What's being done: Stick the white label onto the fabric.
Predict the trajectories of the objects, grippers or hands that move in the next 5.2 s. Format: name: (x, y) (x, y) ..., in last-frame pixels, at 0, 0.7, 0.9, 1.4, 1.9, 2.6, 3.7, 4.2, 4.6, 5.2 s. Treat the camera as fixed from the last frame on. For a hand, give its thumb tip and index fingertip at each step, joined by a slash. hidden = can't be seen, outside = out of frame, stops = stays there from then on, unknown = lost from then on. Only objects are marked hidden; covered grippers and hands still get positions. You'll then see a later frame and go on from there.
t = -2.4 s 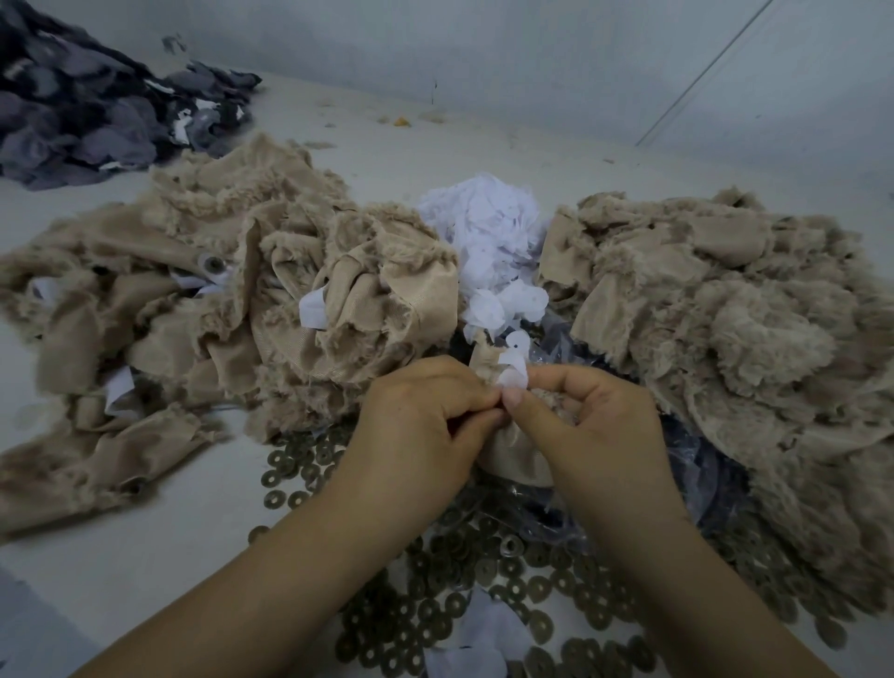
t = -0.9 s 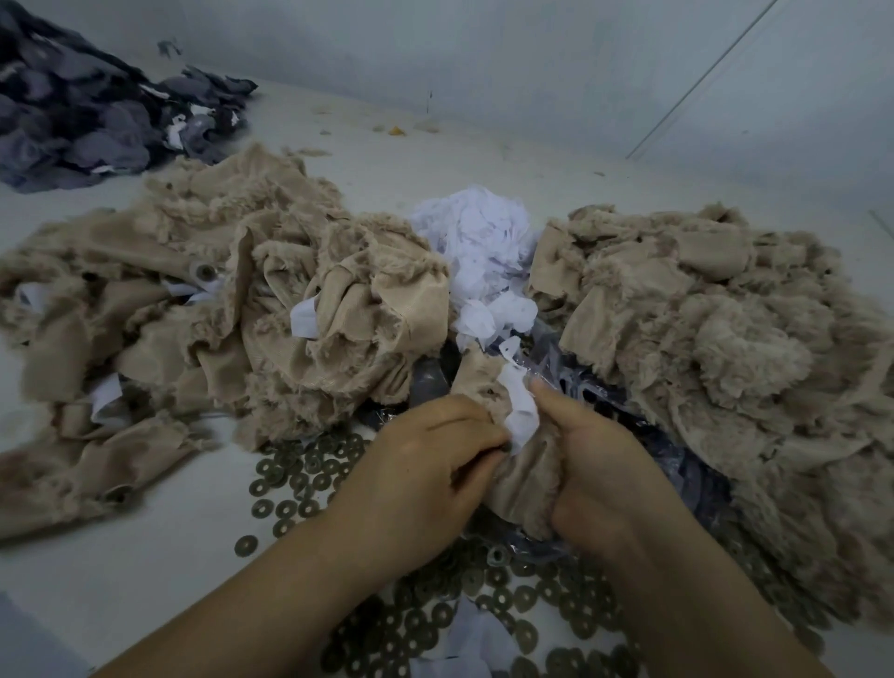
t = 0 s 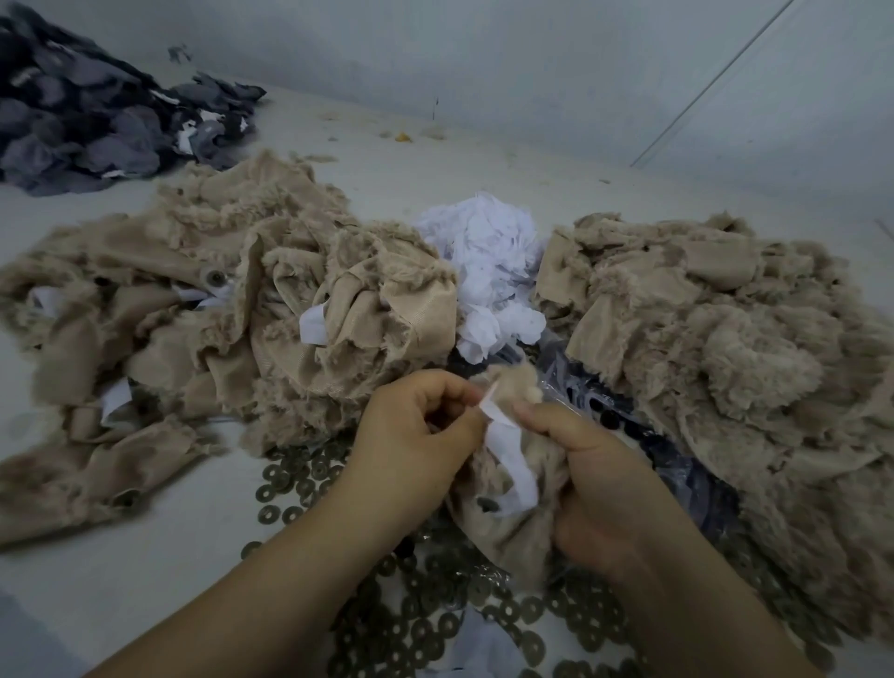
beige furry fabric piece: (514, 478) (515, 417) (517, 419) (512, 431) (493, 456) (482, 458) (473, 469) (469, 475) (475, 459) (502, 478)
white label strip: (508, 450) (490, 423) (489, 419) (493, 380) (492, 426) (471, 416) (487, 424) (486, 437) (485, 410) (503, 426)
left hand: (488, 403)/(492, 399) (510, 426)/(480, 394) (496, 415)/(481, 421) (477, 379)/(473, 394) (480, 407)/(479, 365) (479, 386)/(470, 405) (452, 404)/(508, 387) (477, 394)/(480, 408) (446, 353)/(443, 386) (509, 398)/(493, 403)
right hand: (501, 411)/(470, 416) (526, 390)/(483, 397) (532, 387)/(487, 387) (512, 401)/(470, 389) (503, 405)/(470, 393) (496, 407)/(476, 384) (478, 430)/(499, 394) (494, 422)/(523, 366) (507, 421)/(524, 379) (508, 398)/(457, 406)

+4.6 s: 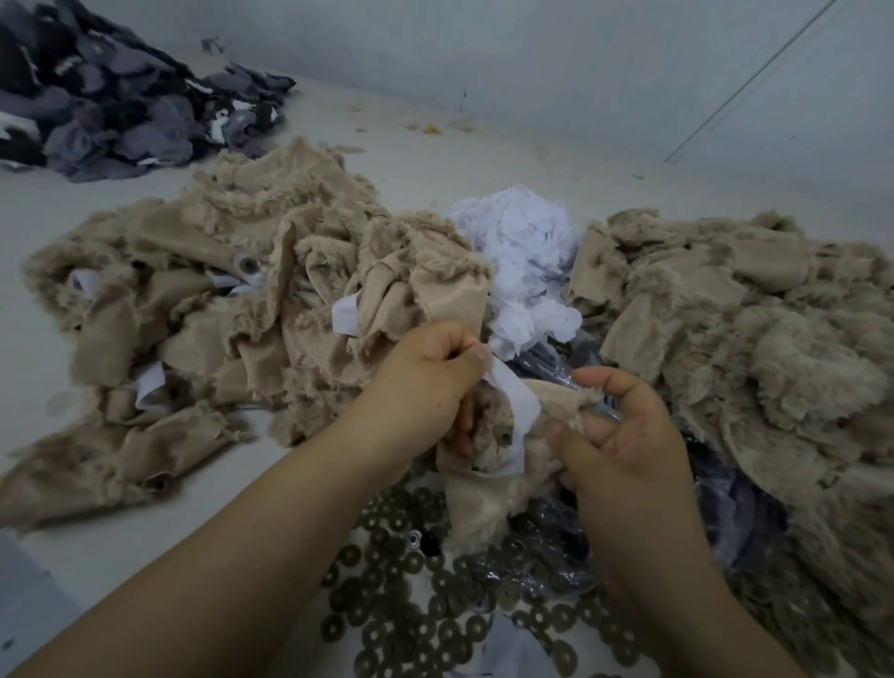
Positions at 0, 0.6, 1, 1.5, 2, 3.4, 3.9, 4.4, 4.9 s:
beige furry fabric piece: (508, 459) (537, 480) (561, 437) (559, 429) (554, 440) (549, 450) (556, 455) (547, 457) (523, 437)
white label strip: (520, 408) (540, 426) (560, 422) (531, 433) (522, 449) (537, 449) (529, 444) (517, 447) (482, 433)
left hand: (480, 348)/(477, 382) (548, 398)/(530, 401) (564, 406)/(559, 364) (544, 405)/(530, 369) (516, 373)/(516, 403) (513, 383)/(518, 399) (550, 404)/(544, 409) (539, 416)/(517, 410) (494, 401)/(486, 404)
right hand: (542, 420)/(564, 378) (546, 398)/(490, 403) (558, 381)/(488, 383) (573, 380)/(509, 379) (554, 393)/(508, 387) (551, 402)/(499, 395) (535, 400)/(492, 400) (551, 397)/(508, 396) (562, 405)/(512, 397)

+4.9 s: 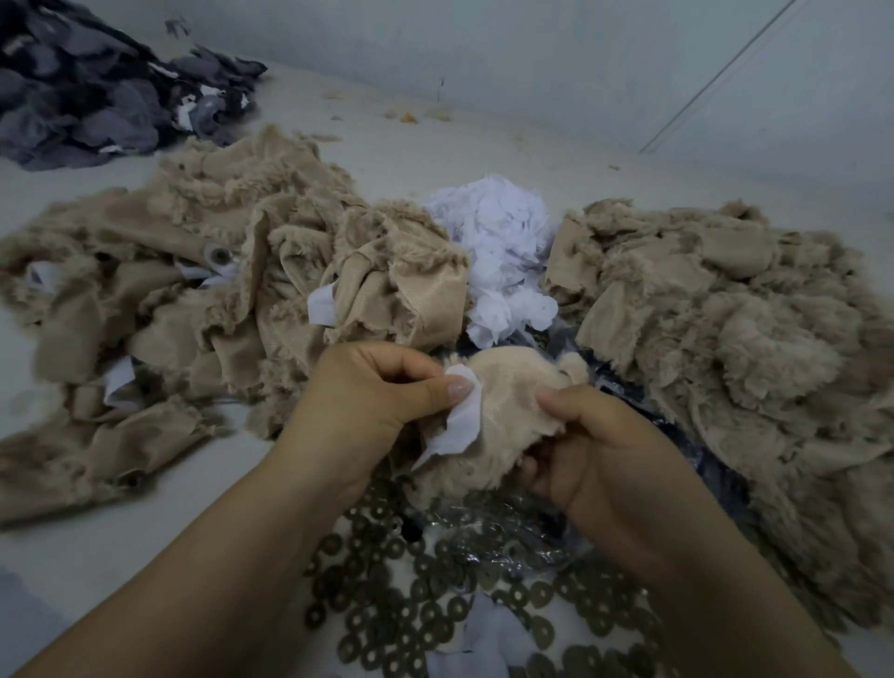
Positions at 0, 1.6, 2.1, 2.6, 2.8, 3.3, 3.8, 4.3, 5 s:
beige furry fabric piece: (500, 422) (474, 434) (472, 431) (474, 432) (477, 429) (499, 417) (527, 439) (532, 442) (515, 425)
white label strip: (460, 419) (451, 422) (451, 421) (451, 421) (454, 418) (469, 425) (489, 446) (495, 453) (483, 439)
left hand: (471, 388)/(463, 390) (458, 387)/(453, 384) (459, 386)/(452, 387) (460, 384)/(453, 385) (458, 384)/(455, 384) (478, 388)/(467, 383) (506, 406)/(488, 411) (511, 417)/(496, 420) (500, 401)/(481, 406)
right hand: (536, 390)/(490, 384) (505, 450)/(499, 446) (489, 466)/(490, 457) (465, 465)/(460, 431) (504, 447)/(499, 447) (490, 423)/(479, 394) (523, 461)/(509, 423) (526, 447)/(505, 427) (504, 393)/(545, 346)

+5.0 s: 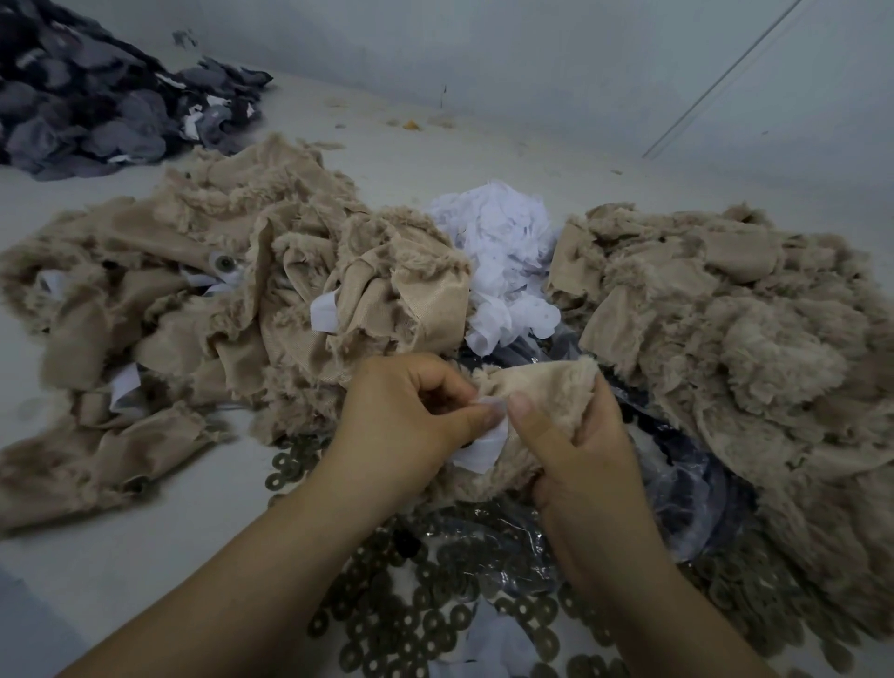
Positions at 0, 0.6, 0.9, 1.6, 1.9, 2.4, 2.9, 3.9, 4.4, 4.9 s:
beige furry fabric piece: (517, 431) (513, 450) (511, 453) (509, 444) (505, 445) (509, 447) (515, 455) (522, 453) (516, 458) (516, 458)
white label strip: (485, 445) (493, 447) (491, 449) (482, 471) (481, 453) (485, 454) (499, 462) (499, 448) (491, 459) (496, 462)
left hand: (502, 406)/(483, 411) (480, 410)/(507, 407) (491, 408)/(497, 391) (499, 414)/(480, 404) (476, 392)/(483, 406) (482, 393)/(486, 409) (493, 405)/(489, 414) (499, 448)/(523, 419) (496, 415)/(495, 424) (501, 422)/(495, 428)
right hand: (505, 399)/(547, 351) (520, 405)/(497, 383) (512, 410)/(498, 386) (503, 415)/(501, 383) (495, 415)/(499, 383) (497, 419)/(501, 393) (507, 419)/(510, 401) stops

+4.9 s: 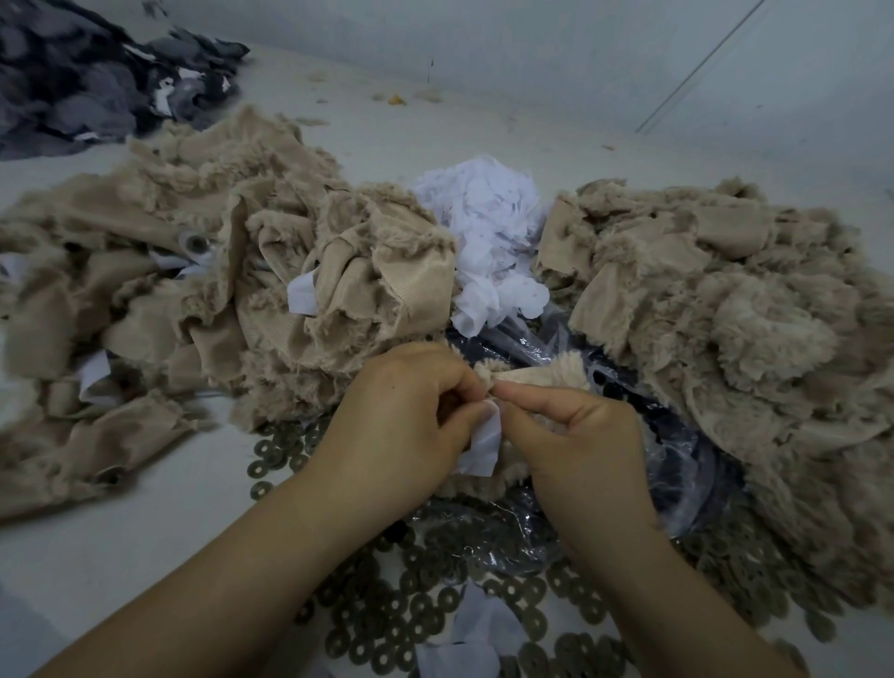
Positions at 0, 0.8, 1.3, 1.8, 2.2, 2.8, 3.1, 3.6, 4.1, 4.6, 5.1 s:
beige furry fabric piece: (503, 440) (491, 444) (499, 448) (501, 447) (489, 460) (452, 442) (453, 441) (450, 441) (450, 437) (494, 457) (488, 457)
white label strip: (483, 445) (478, 447) (489, 442) (495, 450) (485, 466) (472, 463) (472, 465) (470, 468) (475, 465) (489, 460) (483, 462)
small black stud: hidden hidden (482, 403) (490, 411) (481, 424) (488, 414) (487, 417) (482, 422) (481, 421) hidden hidden
left hand: (488, 404)/(482, 411) (480, 397)/(482, 398) (476, 389)/(471, 405) (478, 399)/(477, 393) (479, 437)/(474, 430) (371, 489)/(363, 480) (368, 474)/(351, 468) (366, 472)/(354, 481) (370, 457)/(372, 472) (478, 424)/(493, 417) (480, 424)/(479, 408)
right hand: (494, 404)/(493, 385) (482, 408)/(485, 389) (488, 399)/(495, 385) (493, 408)/(496, 390) (488, 415)/(486, 393) (486, 407)/(491, 390) (485, 408)/(492, 394) (484, 411)/(487, 400) (486, 414)/(488, 398) (490, 416)/(485, 397) (488, 407)/(477, 396)

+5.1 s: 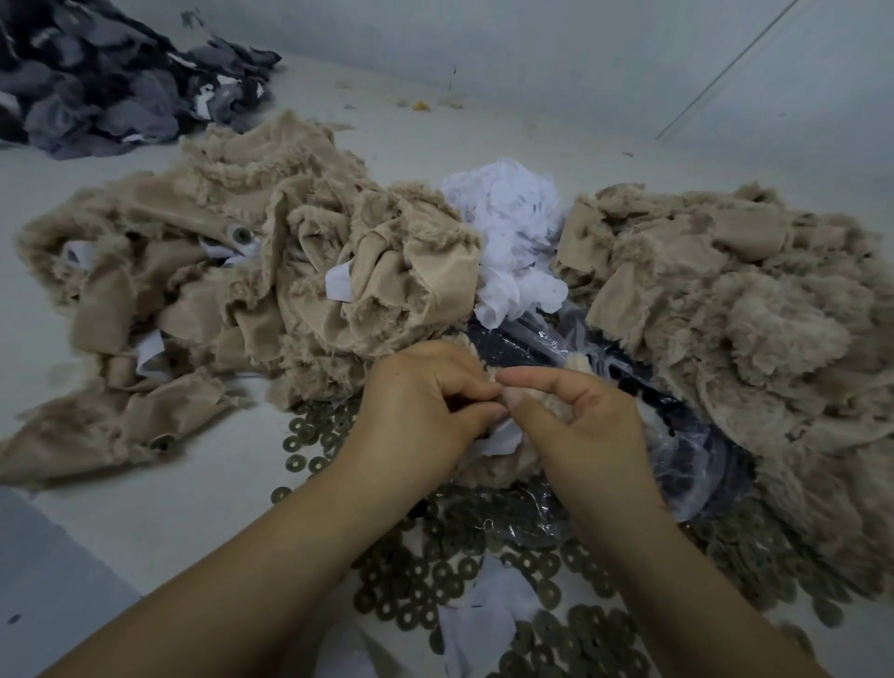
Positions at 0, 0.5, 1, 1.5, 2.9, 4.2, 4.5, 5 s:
beige furry fabric piece: (508, 436) (515, 438) (513, 442) (508, 433) (492, 433) (471, 398) (484, 396) (484, 408)
white label strip: (503, 440) (511, 437) (511, 443) (509, 415) (495, 427) (487, 370) (496, 366) (514, 355)
small black stud: hidden hidden hidden (503, 379) hidden (478, 349) (500, 336) (493, 338)
olive round washer: hidden hidden hidden (503, 379) hidden (477, 350) (498, 337) (492, 339)
left hand: (501, 405)/(501, 390) (504, 406)/(502, 404) (519, 406)/(508, 404) (505, 391)/(494, 381) (491, 348)/(481, 388) (446, 326)/(453, 365) (456, 334)/(473, 374) (480, 357)/(469, 379)
right hand: (509, 391)/(499, 379) (511, 390)/(495, 376) (515, 391)/(494, 382) (522, 369)/(506, 352) (505, 353)/(478, 368) (486, 366)/(453, 356) (511, 352)/(472, 338) (493, 363)/(467, 352)

